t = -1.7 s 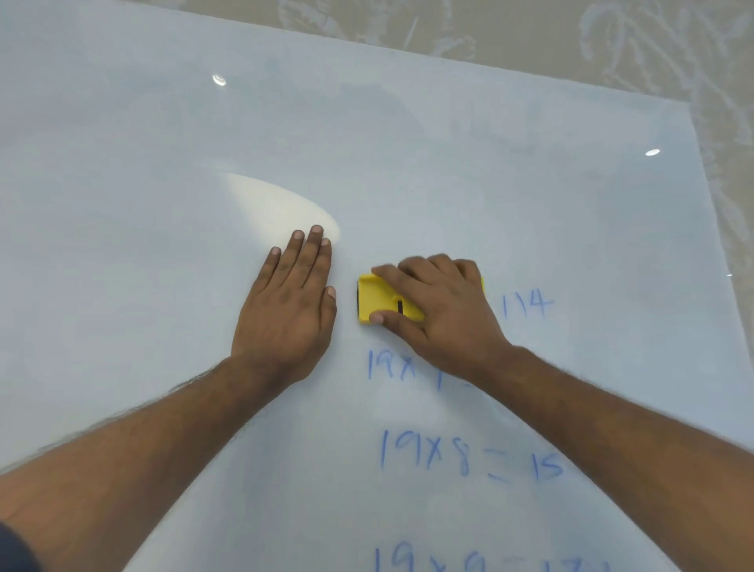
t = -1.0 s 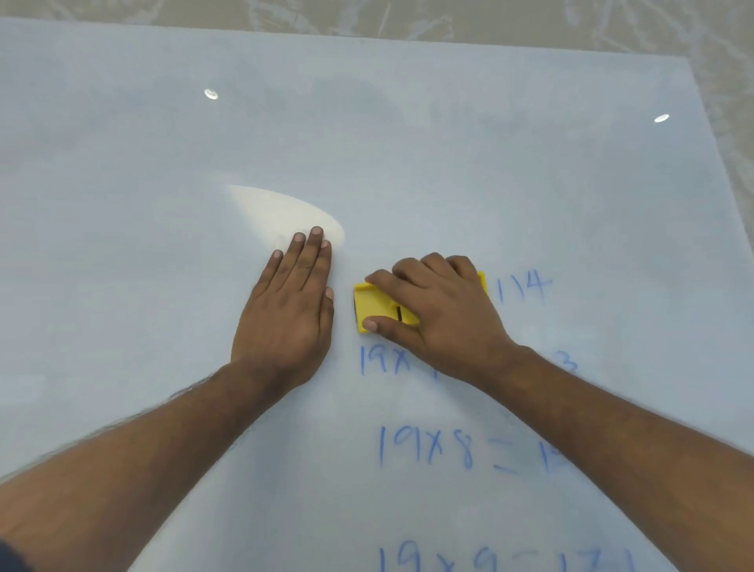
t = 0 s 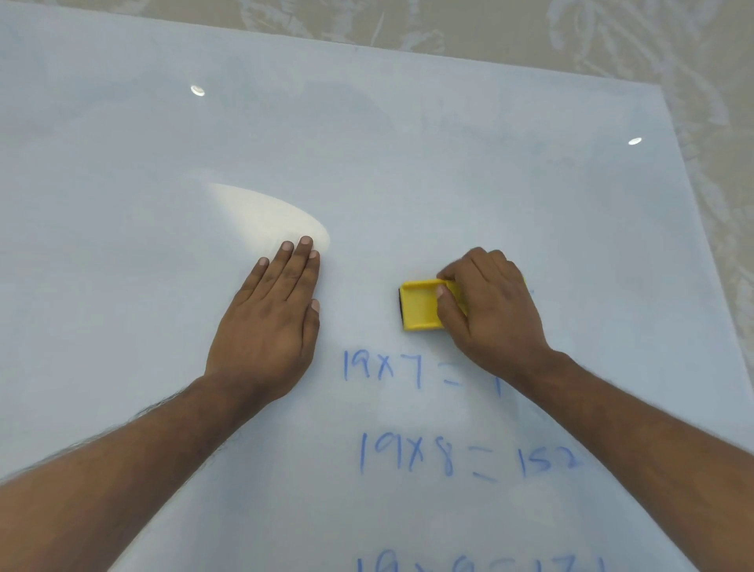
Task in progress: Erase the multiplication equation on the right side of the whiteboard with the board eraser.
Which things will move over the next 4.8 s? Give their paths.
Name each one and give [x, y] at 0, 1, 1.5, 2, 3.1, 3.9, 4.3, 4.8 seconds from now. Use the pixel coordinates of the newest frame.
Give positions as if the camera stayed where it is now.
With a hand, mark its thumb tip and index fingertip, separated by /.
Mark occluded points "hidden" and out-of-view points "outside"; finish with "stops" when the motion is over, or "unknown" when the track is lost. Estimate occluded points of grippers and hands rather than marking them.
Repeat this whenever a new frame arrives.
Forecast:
yellow board eraser: [459, 302] [536, 276] [565, 345] [564, 387] [493, 405] [473, 357] [442, 410] [397, 405]
left hand: [309, 298]/[307, 252] [305, 314]/[302, 265] [303, 331]/[295, 280] [302, 343]/[294, 291] [299, 379]/[290, 323] [296, 402]/[290, 344] [291, 415]/[288, 355] [289, 426]/[286, 366]
right hand: [445, 284]/[450, 284] [520, 260]/[525, 259] [549, 353]/[543, 304] [547, 405]/[540, 349] [480, 417]/[473, 359] [451, 369]/[451, 315] [431, 422]/[419, 364] [380, 423]/[373, 364]

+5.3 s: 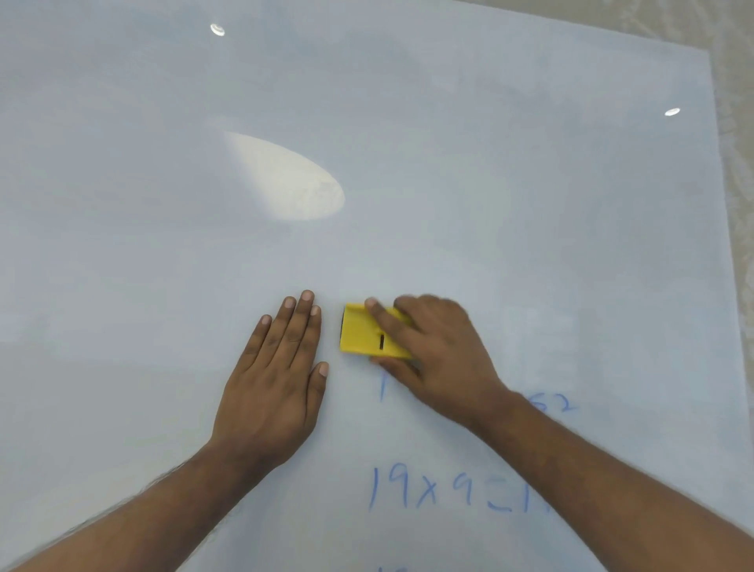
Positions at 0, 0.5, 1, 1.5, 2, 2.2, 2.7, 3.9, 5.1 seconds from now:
yellow board eraser: [395, 334] [410, 360] [453, 344] [507, 359] [543, 413] [545, 376] [579, 399] [584, 468] [546, 467]
left hand: [315, 360]/[307, 307] [314, 375]/[307, 322] [318, 388]/[311, 335] [333, 405]/[328, 350] [334, 408]/[328, 353] [334, 410]/[329, 355] [333, 413]/[329, 359] [335, 430]/[330, 373] [329, 448]/[323, 391]
right hand: [383, 354]/[383, 303] [395, 374]/[397, 322] [434, 361]/[439, 312] [495, 370]/[497, 322] [532, 415]/[523, 367] [531, 398]/[526, 352] [567, 412]/[564, 363] [575, 477]/[567, 427] [535, 481]/[527, 427]

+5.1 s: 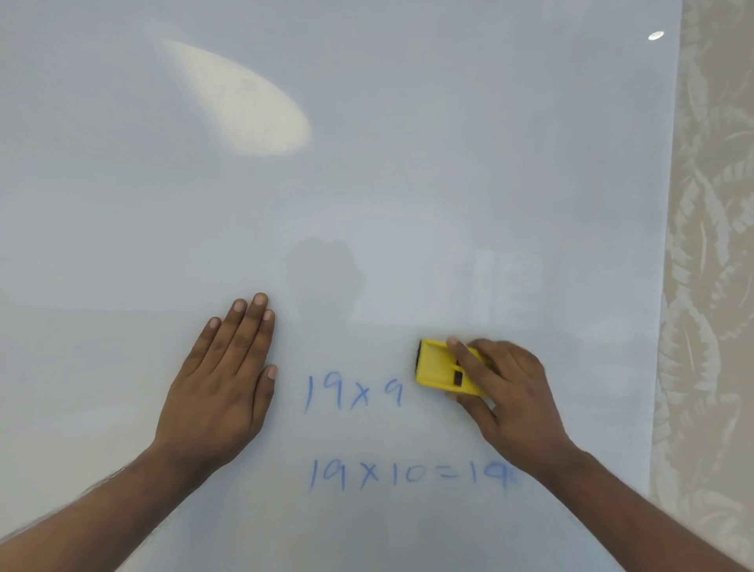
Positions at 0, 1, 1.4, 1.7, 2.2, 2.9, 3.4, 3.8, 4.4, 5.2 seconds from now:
yellow board eraser: [469, 370] [414, 440] [366, 393] [396, 417] [366, 466] [392, 507] [404, 522] [397, 486] [475, 462] [515, 478]
left hand: [264, 360]/[257, 307] [252, 384]/[252, 329] [247, 389]/[246, 336] [246, 391]/[245, 336] [242, 397]/[240, 344] [248, 417]/[248, 361] [280, 414]/[279, 360] [304, 405]/[301, 352] [314, 402]/[307, 350] [317, 411]/[313, 357]
right hand: [458, 383]/[455, 337] [403, 458]/[382, 417] [355, 408]/[352, 356] [386, 419]/[369, 373] [352, 484]/[330, 439] [381, 516]/[356, 473] [391, 544]/[366, 502] [383, 503]/[373, 450] [462, 478]/[450, 426] [499, 491]/[503, 439]

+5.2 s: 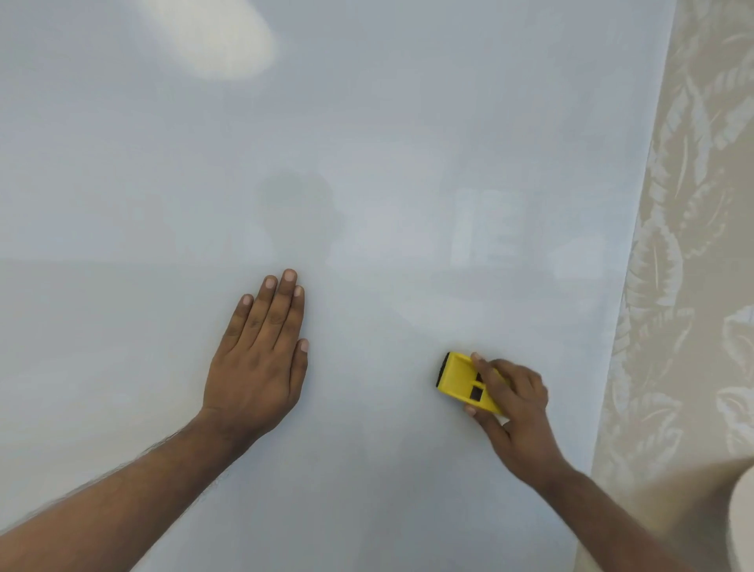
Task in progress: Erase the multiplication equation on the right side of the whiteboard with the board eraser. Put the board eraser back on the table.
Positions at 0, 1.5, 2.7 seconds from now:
yellow board eraser: [487, 387] [669, 511] outside
left hand: [296, 334]/[288, 281] [618, 542]/[640, 484] outside
right hand: [472, 399]/[477, 354] [690, 565]/[709, 497] outside

